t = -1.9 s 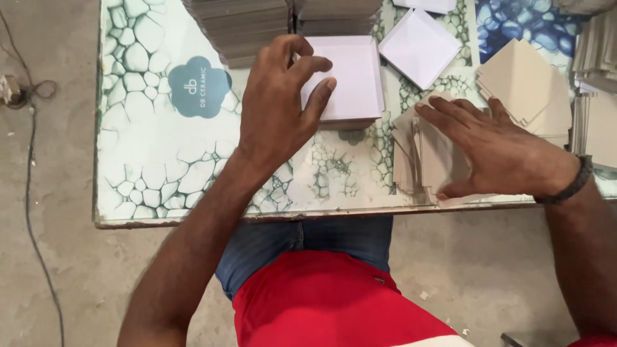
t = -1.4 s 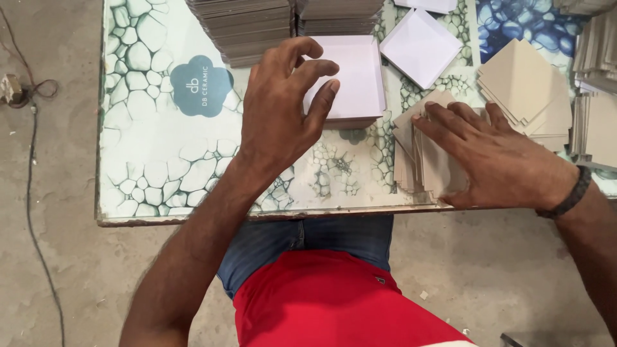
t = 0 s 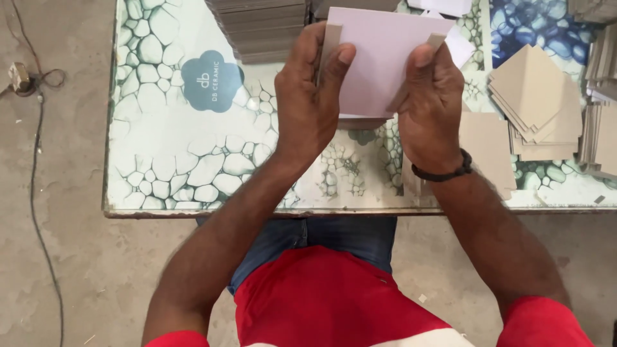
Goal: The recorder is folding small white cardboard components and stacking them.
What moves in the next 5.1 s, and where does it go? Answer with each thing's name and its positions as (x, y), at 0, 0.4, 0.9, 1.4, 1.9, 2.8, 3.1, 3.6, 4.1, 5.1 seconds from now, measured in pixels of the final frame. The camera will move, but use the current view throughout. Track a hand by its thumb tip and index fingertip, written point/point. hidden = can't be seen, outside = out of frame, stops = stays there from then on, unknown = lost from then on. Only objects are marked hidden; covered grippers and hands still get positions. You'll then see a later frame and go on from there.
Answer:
white cardboard blank: (381, 63) (371, 84) (380, 61) (378, 63) (362, 70) (353, 77) (353, 77) (353, 77) (353, 77) hidden
white cardboard blank: (479, 152) (479, 152) (479, 152) (479, 152) (479, 152) (479, 152) (452, 161) (459, 130) (476, 94) (403, 74)
left hand: (348, 57)/(347, 32) (335, 63)/(348, 38) (344, 47)/outside (338, 55)/(339, 9) (324, 54)/(321, 46) (347, 100)/(334, 72) (349, 94)/(337, 71) (355, 97)/(348, 79) (376, 113)/(374, 82) (339, 68)/(372, 58)
right hand: (431, 60)/(399, 49) (412, 55)/(414, 36) (418, 62)/(422, 17) (425, 54)/(404, 49) (396, 46)/(403, 20) (419, 114)/(421, 66) (451, 207)/(437, 113) (455, 181)/(447, 100) (480, 112)/(476, 93) (475, 66)/(434, 35)

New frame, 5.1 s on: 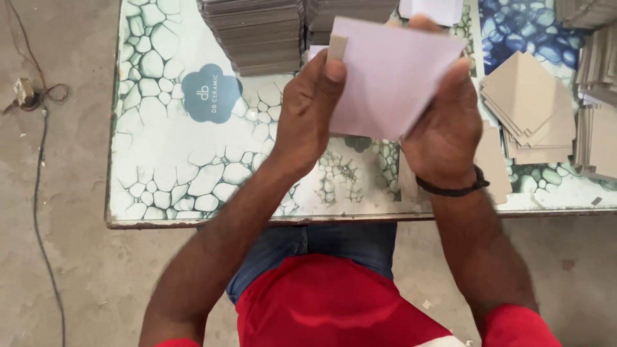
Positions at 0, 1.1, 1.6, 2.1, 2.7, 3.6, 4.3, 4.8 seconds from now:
white cardboard blank: (390, 79) (388, 76) (388, 73) (357, 69) (350, 86) (349, 80) hidden hidden
white cardboard blank: (490, 162) (490, 162) (490, 162) (490, 162) (490, 162) (450, 167) (405, 91) (378, 74)
left hand: (332, 74)/(365, 65) (361, 82)/(357, 58) (350, 74)/(365, 62) (326, 56)/(313, 38) (336, 92)/(327, 67) (340, 90)/(330, 69) (369, 106)/(377, 88) (326, 73)/(354, 66)
right hand: (462, 71)/(423, 43) (407, 87)/(394, 70) (452, 61)/(415, 35) (387, 60)/(399, 25) (367, 97)/(374, 73) (459, 208)/(428, 124) (433, 110)/(419, 92) (457, 66)/(403, 49)

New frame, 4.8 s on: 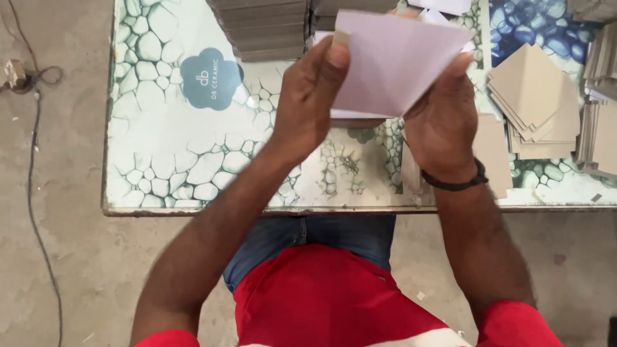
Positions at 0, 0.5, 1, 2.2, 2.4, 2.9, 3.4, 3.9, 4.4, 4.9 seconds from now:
white cardboard blank: (393, 66) (380, 101) (392, 76) (360, 72) (360, 72) (352, 59) (352, 59) hidden hidden hidden
white cardboard blank: (487, 154) (487, 154) (487, 154) (487, 154) (487, 154) (452, 161) (448, 154) (402, 69) (385, 65) (377, 94)
left hand: (335, 64)/(362, 58) (337, 81)/(351, 63) (351, 69)/(357, 17) (335, 55)/(325, 30) (347, 90)/(336, 62) (343, 80)/(331, 61) (410, 146)/(421, 72) (369, 73)/(376, 44) (337, 58)/(359, 52) (336, 70)/(358, 49)
right hand: (471, 59)/(414, 41) (417, 67)/(420, 50) (467, 70)/(440, 15) (389, 59)/(398, 33) (387, 79)/(390, 61) (458, 206)/(429, 122) (453, 182)/(413, 96) (423, 66)/(410, 50) (437, 53)/(399, 25) (433, 52)/(435, 41)

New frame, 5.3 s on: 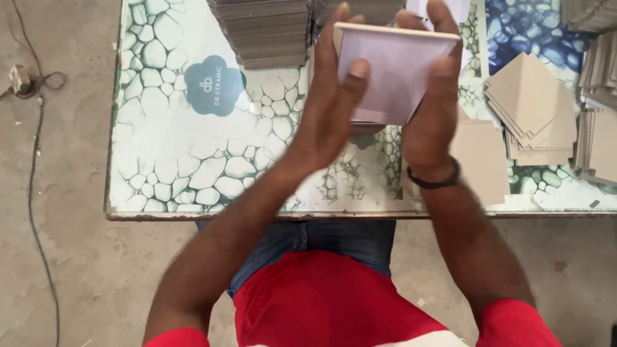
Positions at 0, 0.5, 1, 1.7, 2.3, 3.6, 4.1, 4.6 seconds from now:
white cardboard blank: (390, 72) (375, 69) (363, 76) (360, 103) (359, 122) (362, 104) stops
stack of folded white cardboard pieces: (364, 127) (364, 127) (364, 127) (362, 100) (363, 112) (365, 100) stops
white cardboard blank: (477, 162) (477, 162) (477, 162) (477, 162) (477, 162) (477, 162) (482, 157) (413, 101)
left hand: (345, 74)/(340, 21) (340, 40)/(335, 15) (330, 52)/(314, 21) (344, 112)/(299, 43) (347, 115)/(309, 50) (331, 94)/(307, 74) (338, 103)/(312, 55) (369, 114)/(364, 108)
right hand: (436, 69)/(428, 24) (419, 44)/(424, 7) (394, 56)/(411, 26) (371, 112)/(402, 54) (374, 122)/(388, 65) (458, 173)/(447, 104) (472, 211)/(458, 113) (453, 149)/(402, 127)

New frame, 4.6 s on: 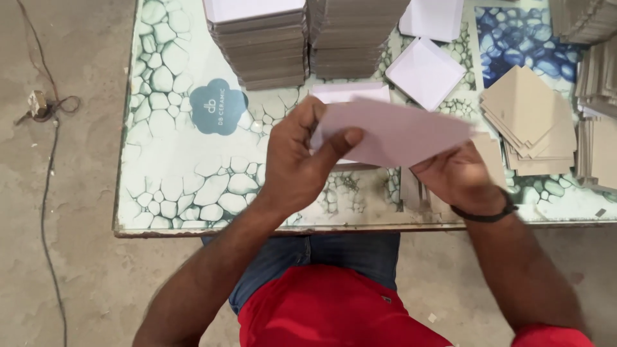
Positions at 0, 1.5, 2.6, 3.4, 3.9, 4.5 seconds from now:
white cardboard blank: (393, 131) (378, 112) (358, 125) (352, 122) stops
white cardboard blank: (487, 159) (487, 159) (487, 159) (487, 159) (458, 165) (373, 104)
left hand: (358, 139)/(354, 133) (351, 102)/(353, 77) (324, 111)/(308, 64) (331, 124)/(320, 105) (337, 126)/(332, 108) (363, 110)/(373, 94)
right hand: (443, 168)/(394, 147) (408, 105)/(404, 80) (379, 112)/(393, 74) (445, 203)/(436, 124) (468, 217)/(453, 126) (456, 124)/(399, 107)

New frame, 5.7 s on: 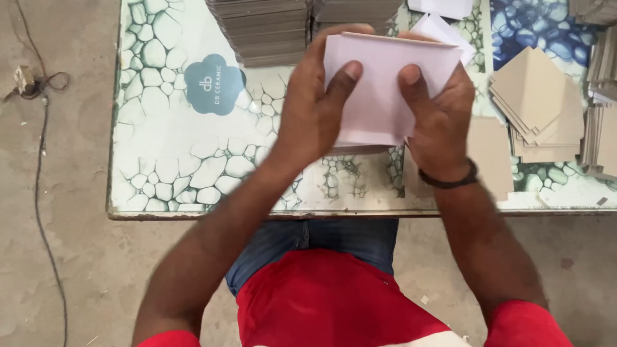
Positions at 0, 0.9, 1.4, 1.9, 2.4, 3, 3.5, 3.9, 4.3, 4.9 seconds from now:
white cardboard blank: (386, 89) (384, 83) (366, 93) (362, 103) (358, 99) (358, 99) hidden hidden hidden hidden
white cardboard blank: (484, 159) (484, 159) (484, 159) (484, 159) (453, 163) (460, 151) (400, 101) (409, 97) (439, 102) (431, 104)
left hand: (367, 71)/(372, 46) (355, 71)/(359, 41) (330, 82)/(310, 29) (339, 102)/(332, 68) (340, 99)/(330, 74) (417, 166)/(441, 101) (377, 95)/(380, 79) (340, 81)/(374, 90) (353, 96)/(389, 112) (359, 84)/(391, 83)
right hand: (413, 73)/(418, 38) (426, 72)/(421, 14) (406, 84)/(414, 56) (391, 108)/(396, 93) (453, 211)/(436, 120) (454, 193)/(438, 101) (437, 99)/(423, 80) (444, 86)/(469, 54) (504, 90)/(510, 81) (492, 94)/(505, 86)

